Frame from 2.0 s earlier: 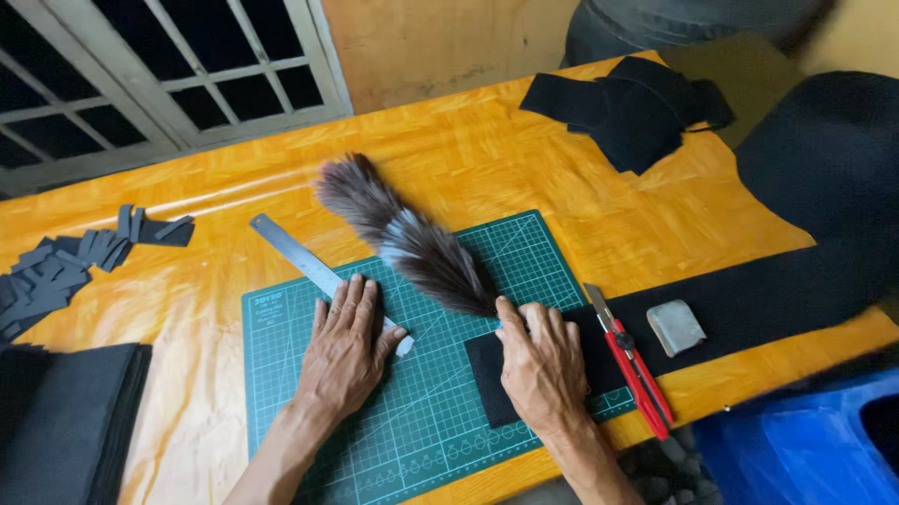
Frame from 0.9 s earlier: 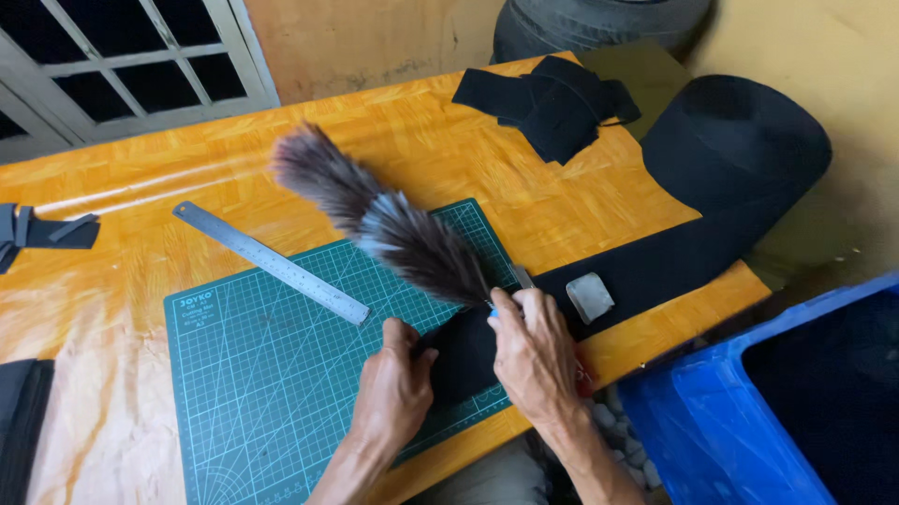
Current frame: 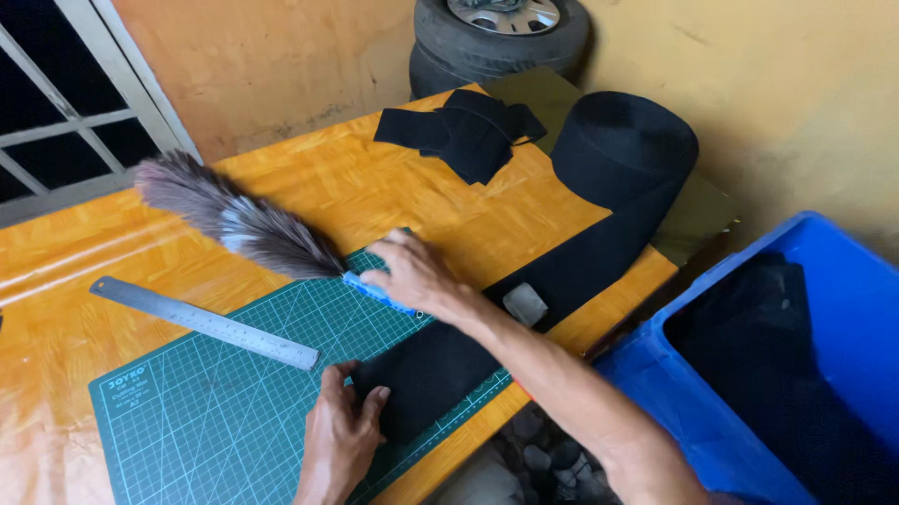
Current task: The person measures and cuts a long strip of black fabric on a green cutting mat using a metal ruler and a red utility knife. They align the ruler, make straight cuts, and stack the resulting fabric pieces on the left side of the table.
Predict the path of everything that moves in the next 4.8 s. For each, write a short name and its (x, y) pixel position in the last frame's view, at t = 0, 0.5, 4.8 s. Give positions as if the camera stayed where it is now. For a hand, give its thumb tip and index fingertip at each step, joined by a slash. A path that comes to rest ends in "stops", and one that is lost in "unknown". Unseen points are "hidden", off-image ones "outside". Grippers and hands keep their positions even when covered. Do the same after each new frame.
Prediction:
long black fabric strip on a roll: (449, 358) (454, 358) (406, 403)
red utility knife: (520, 386) (520, 386) (551, 263)
left hand: (383, 393)/(365, 380) (363, 426)/(339, 407) outside
right hand: (364, 284)/(371, 254) (608, 194)/(598, 161) (546, 283)/(568, 269)

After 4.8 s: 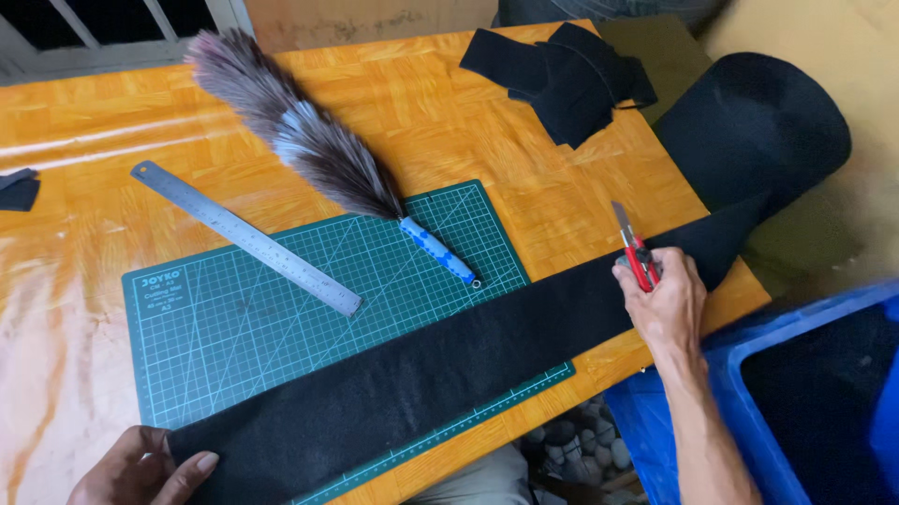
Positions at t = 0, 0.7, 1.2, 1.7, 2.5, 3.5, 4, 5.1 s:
long black fabric strip on a roll: (442, 372) (395, 391) (370, 400) (353, 400) (340, 391) (348, 389) (357, 385) (264, 409)
red utility knife: (636, 257) (549, 278) (526, 291) stops
left hand: (216, 465)/(172, 484) (211, 469)/(158, 464) (190, 474)/(134, 493) (172, 464)/(153, 439) (149, 462)/(130, 438) (167, 462)/(161, 429) (168, 458)/(163, 429) (131, 485)/(133, 445)
right hand: (621, 276)/(651, 267) (549, 294)/(575, 274) (433, 389)/(428, 333) (419, 383)/(419, 329) (414, 387)/(415, 332) (371, 409)/(359, 357) (404, 391)/(404, 340) unknown

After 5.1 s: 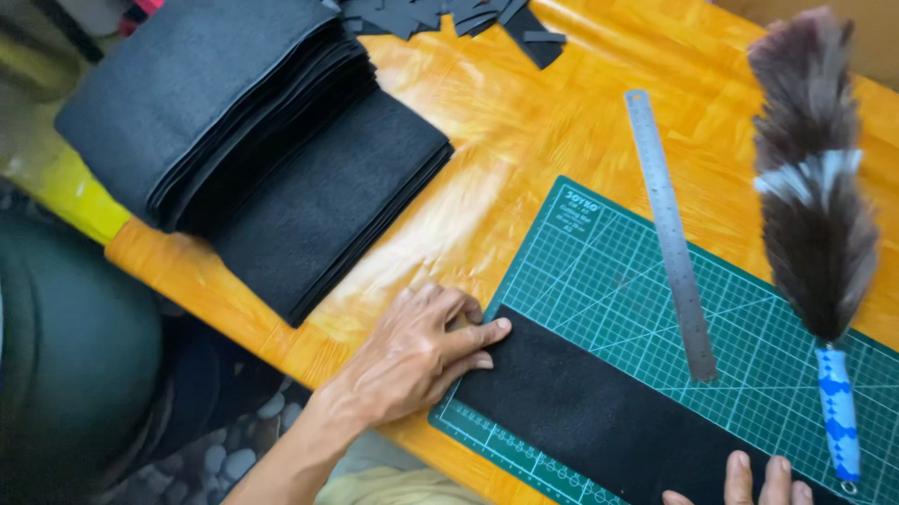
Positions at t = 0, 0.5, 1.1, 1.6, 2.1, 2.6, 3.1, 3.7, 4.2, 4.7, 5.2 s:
long black fabric strip on a roll: (646, 438) (638, 448) (656, 446) (673, 452) (667, 451) (647, 446) (644, 445) (649, 446) (664, 454) (667, 455) (675, 458)
left hand: (493, 366)/(509, 335) (497, 377)/(497, 342) (502, 389)/(508, 333) (502, 389)/(514, 337) (490, 385)/(507, 333) (497, 387)/(499, 337) (502, 386)/(505, 337) (505, 386)/(509, 339) (489, 386)/(507, 334) (487, 386)/(504, 333) (498, 391)/(509, 338)

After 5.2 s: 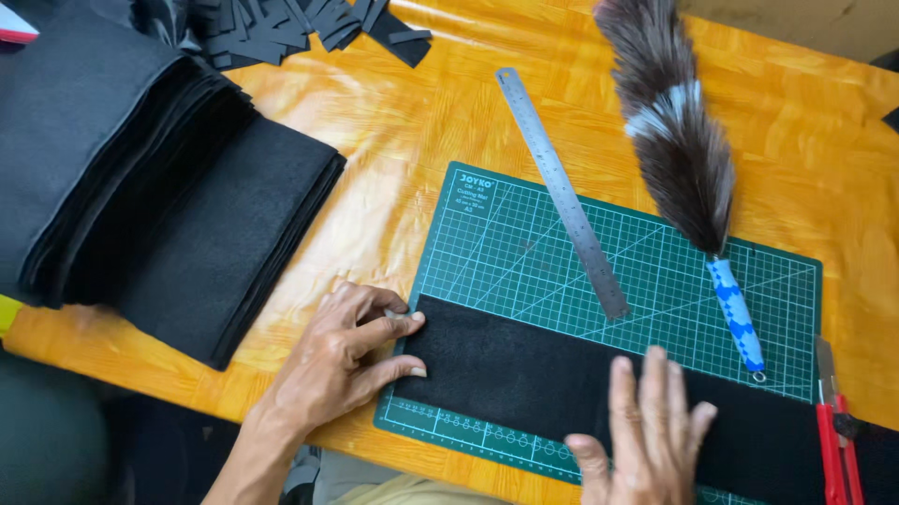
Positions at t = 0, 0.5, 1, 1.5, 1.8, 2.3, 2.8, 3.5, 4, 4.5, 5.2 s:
long black fabric strip on a roll: (590, 393) (612, 403) (600, 395) (597, 391) (590, 391) (592, 392) (595, 384) (612, 395) stops
right hand: (571, 450)/(620, 370) (508, 416)/(540, 349) (649, 428)/(684, 371) (661, 416)/(692, 366) (667, 416)/(700, 362) (655, 416)/(687, 367) (655, 417)/(688, 369) (657, 429)/(690, 372) (656, 425)/(689, 370) (658, 426)/(689, 370) (717, 432)/(758, 399)

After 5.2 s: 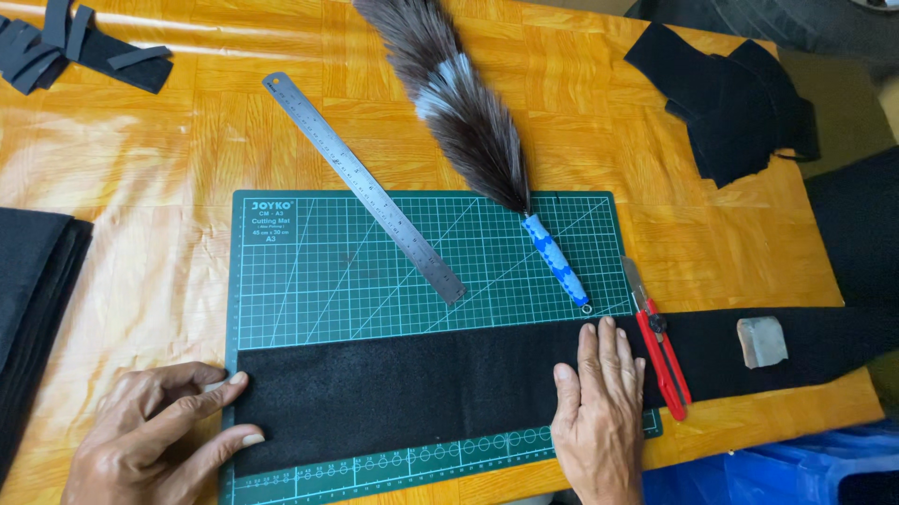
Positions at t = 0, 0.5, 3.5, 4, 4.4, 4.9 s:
long black fabric strip on a roll: (457, 383) (454, 384) (412, 405) stops
left hand: (258, 444)/(237, 385) (258, 444)/(238, 385) (266, 441)/(242, 399) (266, 438)/(245, 399) (265, 437)/(240, 398) (231, 456)/(224, 403)

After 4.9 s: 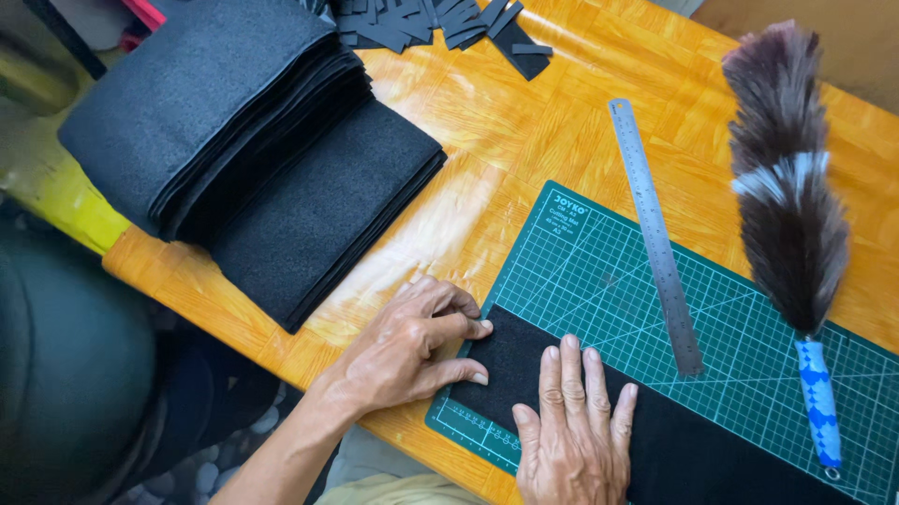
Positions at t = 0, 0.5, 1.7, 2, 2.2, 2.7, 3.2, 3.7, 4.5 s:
left hand: (488, 387)/(488, 341) (515, 400)/(529, 354) (517, 390)/(514, 364) (510, 394)/(507, 368) (511, 396)/(499, 373) (472, 348)/(477, 340) (507, 384)/(509, 359) (512, 393)/(529, 352) (506, 395)/(534, 350)
right hand: (517, 415)/(553, 357) (520, 412)/(556, 356) (518, 413)/(555, 356) (515, 413)/(554, 357) (514, 413)/(552, 358) (514, 414)/(552, 359) (515, 413)/(554, 357) (511, 413)/(551, 356) (646, 465)/(684, 412)

